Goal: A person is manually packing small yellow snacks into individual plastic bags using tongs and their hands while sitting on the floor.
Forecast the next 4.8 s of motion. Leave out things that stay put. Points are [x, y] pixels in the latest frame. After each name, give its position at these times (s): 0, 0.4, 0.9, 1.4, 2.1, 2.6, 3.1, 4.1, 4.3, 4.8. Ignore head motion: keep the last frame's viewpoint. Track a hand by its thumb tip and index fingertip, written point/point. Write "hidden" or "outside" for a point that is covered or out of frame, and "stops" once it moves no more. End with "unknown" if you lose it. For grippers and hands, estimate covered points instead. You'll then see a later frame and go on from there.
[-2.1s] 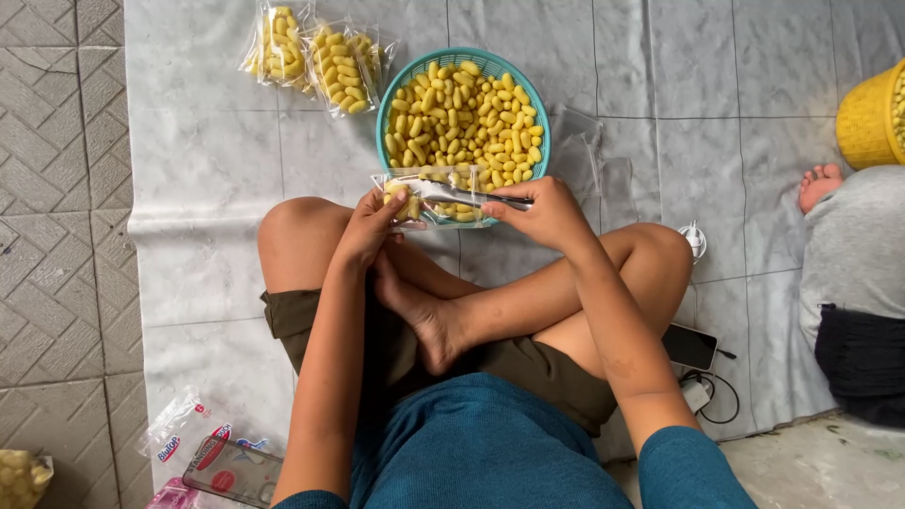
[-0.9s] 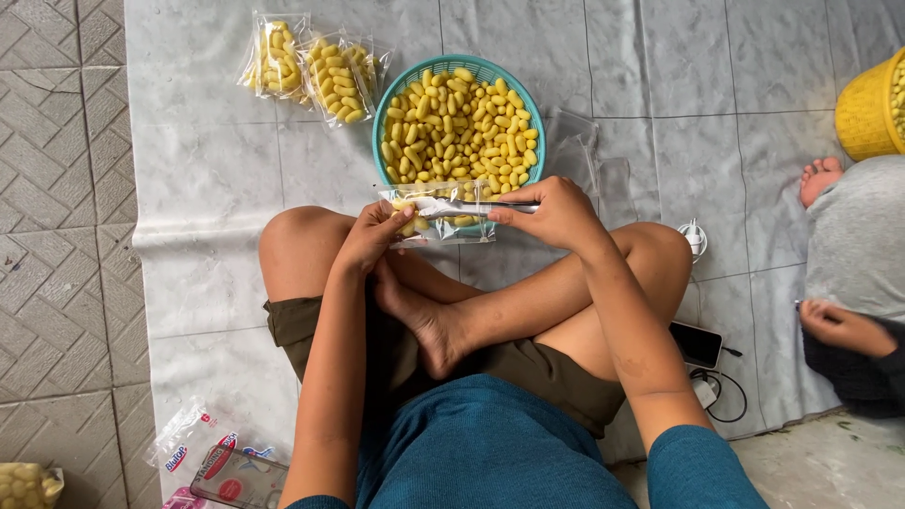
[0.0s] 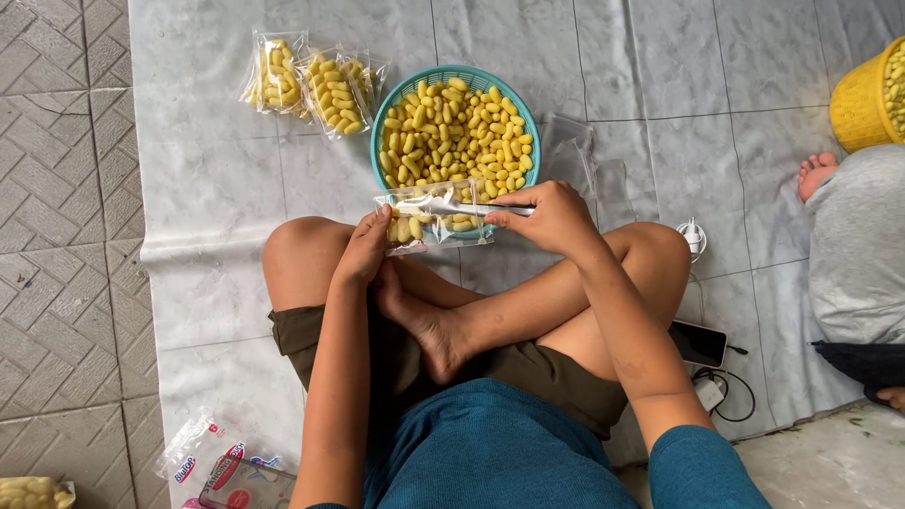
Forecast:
left hand: [393, 196]/[411, 220] [407, 203]/[418, 227] [405, 201]/[414, 222] [402, 198]/[408, 219] [396, 198]/[407, 217] [435, 234]/[420, 233] [428, 226]/[418, 217] [420, 228]/[395, 171] [422, 234]/[397, 174] [406, 218]/[401, 190]
right hand: [490, 220]/[494, 204] [497, 226]/[501, 209] [489, 223]/[495, 209] [477, 234]/[489, 214] [492, 225]/[498, 207] [479, 227]/[495, 215] [473, 221]/[490, 217] [499, 218]/[507, 208] [495, 220]/[501, 203] [486, 216]/[488, 204]

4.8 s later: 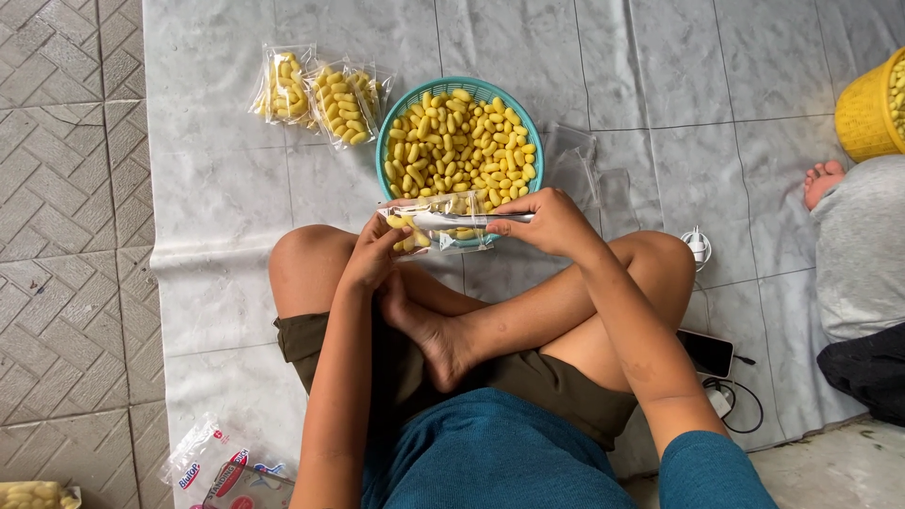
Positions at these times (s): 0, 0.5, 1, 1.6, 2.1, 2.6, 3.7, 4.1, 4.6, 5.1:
metal tongs: [471, 221] [489, 205] [484, 163] [522, 196] [511, 223] [475, 228] [481, 220] [471, 215] [473, 213] [493, 213]
clear plastic bag of yellow snacks: [433, 223] [414, 211] [392, 187] [413, 196] [425, 217] [433, 225] [437, 222] [435, 219] stops
left hand: [411, 228]/[406, 201] [391, 206]/[387, 208] [358, 198]/[363, 192] [378, 202]/[381, 191] [396, 212]/[395, 200] [400, 214]/[403, 202] [406, 220]/[404, 204] [406, 218]/[405, 205] [403, 214]/[402, 204] [402, 215]/[400, 215]
right hand: [489, 227]/[491, 214] [508, 210]/[511, 199] [487, 176]/[503, 168] [541, 211]/[546, 198] [529, 236]/[532, 216] [490, 236]/[494, 221] [500, 229]/[499, 207] [492, 226]/[495, 208] [491, 224]/[495, 205] [514, 225]/[513, 201]

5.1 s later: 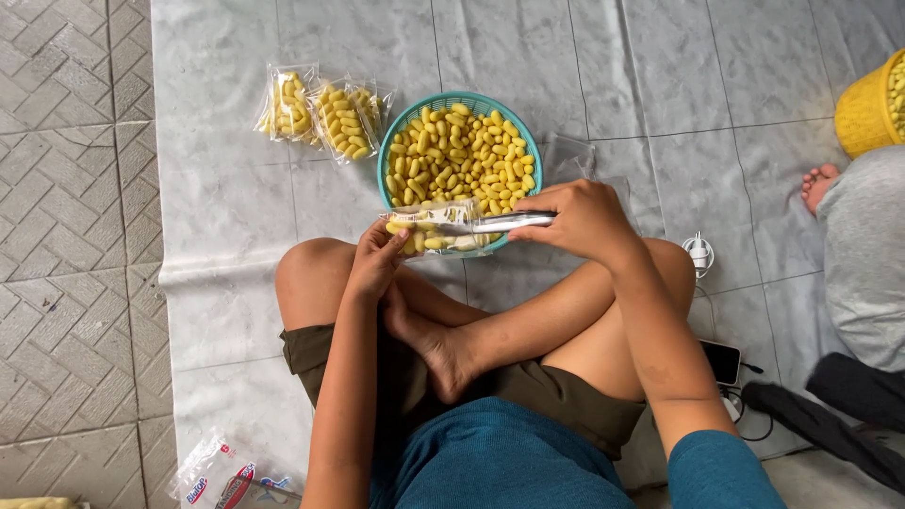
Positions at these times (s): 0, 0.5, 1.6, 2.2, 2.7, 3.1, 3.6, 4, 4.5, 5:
metal tongs: [495, 223] [500, 230] [487, 230] [487, 223] [490, 208] [507, 147] [493, 134] [516, 171] [526, 204] [496, 226]
clear plastic bag of yellow snacks: [436, 228] [439, 232] [436, 234] [430, 226] [419, 220] [399, 197] [402, 199] [403, 197] [416, 206] [438, 230]
left hand: [405, 227]/[403, 227] [415, 229]/[412, 230] [415, 233]/[410, 229] [408, 229]/[405, 222] [398, 224]/[398, 220] [371, 210]/[369, 207] [374, 212]/[372, 209] [379, 212]/[375, 206] [388, 216]/[384, 213] [414, 230]/[409, 229]
right hand: [515, 235]/[515, 212] [518, 237]/[514, 209] [507, 234]/[498, 209] [508, 226]/[501, 203] [509, 216]/[512, 191] [512, 168]/[530, 147] [502, 146]/[512, 138] [546, 182]/[545, 176] [543, 213]/[548, 196] [513, 236]/[512, 212]

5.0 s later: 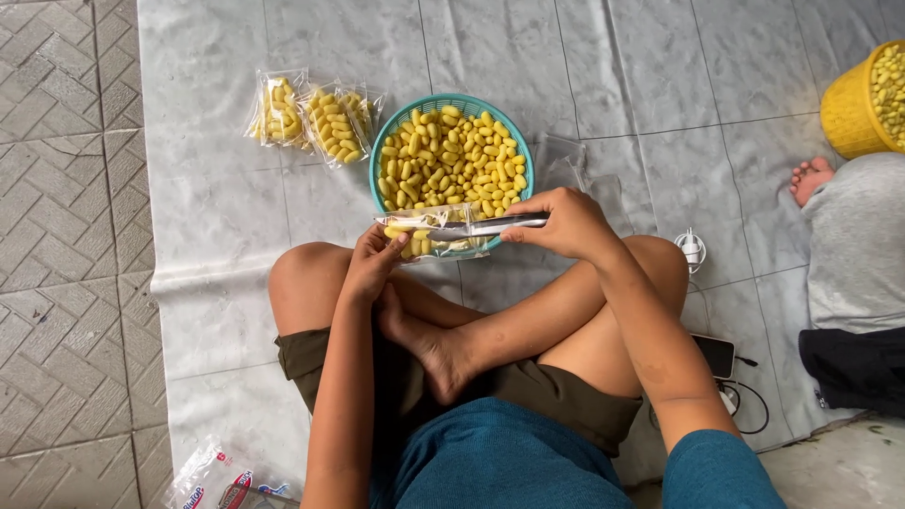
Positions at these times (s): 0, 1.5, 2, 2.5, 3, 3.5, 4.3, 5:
metal tongs: [488, 226] [484, 226] [488, 224] [481, 239] [491, 229] [507, 175] [519, 180] [511, 210]
clear plastic bag of yellow snacks: [430, 232] [430, 233] [429, 234] [429, 242] [431, 237] [399, 207] [397, 206] [420, 224]
left hand: [406, 233]/[402, 232] [414, 244]/[415, 226] [408, 229]/[407, 242] [414, 228]/[405, 243] [412, 238]/[417, 236] [376, 214]/[380, 218] [372, 214]/[376, 215] [408, 232]/[409, 220]
right hand: [504, 237]/[503, 212] [505, 240]/[502, 207] [509, 235]/[504, 207] [493, 247]/[491, 223] [512, 237]/[509, 212] [524, 189]/[527, 165] [533, 196]/[539, 173] [529, 221]/[530, 199]

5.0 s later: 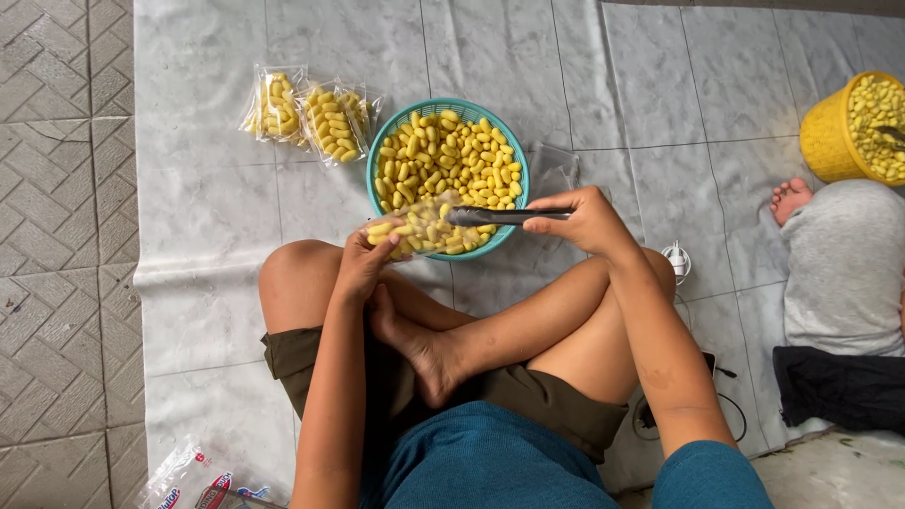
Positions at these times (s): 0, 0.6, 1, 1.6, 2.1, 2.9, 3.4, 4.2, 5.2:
metal tongs: [508, 216] [473, 230] [484, 226] [498, 205] [487, 227] [509, 214] [496, 233] [483, 241] [484, 182]
clear plastic bag of yellow snacks: [416, 226] [426, 237] [420, 235] [399, 220] [387, 207] [402, 224] [405, 230] [415, 240] [372, 213]
left hand: [404, 233]/[405, 222] [419, 240]/[418, 237] [409, 233]/[408, 236] [384, 223]/[385, 234] [368, 214]/[370, 221] [383, 226]/[381, 229] [394, 231]/[388, 237] [409, 236]/[401, 241] [353, 217]/[353, 216]
right hand: [525, 227]/[526, 206] [493, 241]/[494, 217] [502, 239]/[503, 213] [514, 220]/[520, 198] [497, 238]/[501, 220] [527, 227]/[529, 212] [514, 243]/[514, 227] [500, 251]/[502, 229] [493, 198]/[495, 171]

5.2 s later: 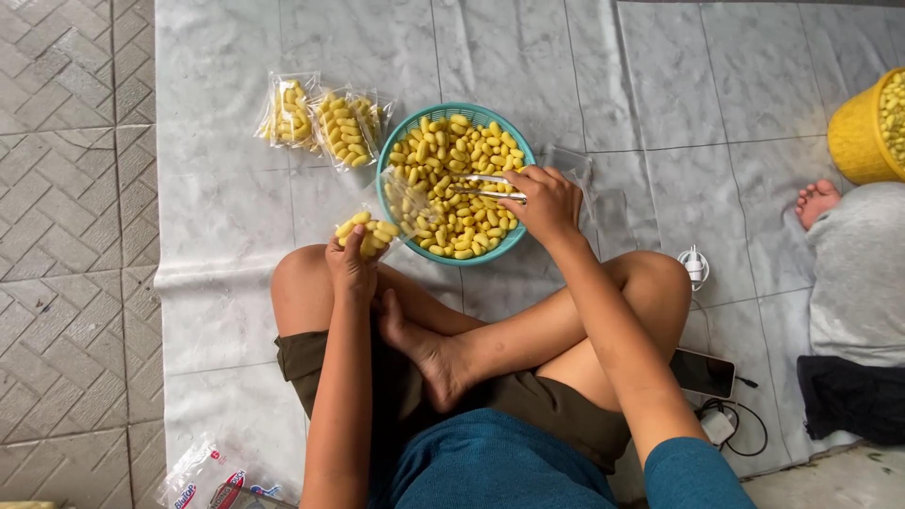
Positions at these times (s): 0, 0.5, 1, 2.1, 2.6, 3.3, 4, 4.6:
metal tongs: [493, 187] [508, 184] [497, 190] [517, 213] [486, 226] [497, 203] [515, 202] [527, 228]
clear plastic bag of yellow snacks: [382, 218] [397, 217] [380, 217] [406, 223] [418, 234] [402, 223] [391, 218] [413, 237]
left hand: [363, 222]/[363, 221] [375, 221]/[373, 222] [357, 220]/[359, 218] [388, 226]/[385, 227] [411, 233]/[406, 236] [390, 227]/[387, 224] [371, 223]/[371, 222] [401, 236]/[395, 241]
right hand: [502, 203]/[504, 176] [520, 199]/[527, 182] [506, 206]/[509, 181] [535, 221]/[535, 205] [506, 233]/[506, 216] [517, 212]/[519, 191] [528, 213]/[534, 196] [547, 241]/[546, 216]

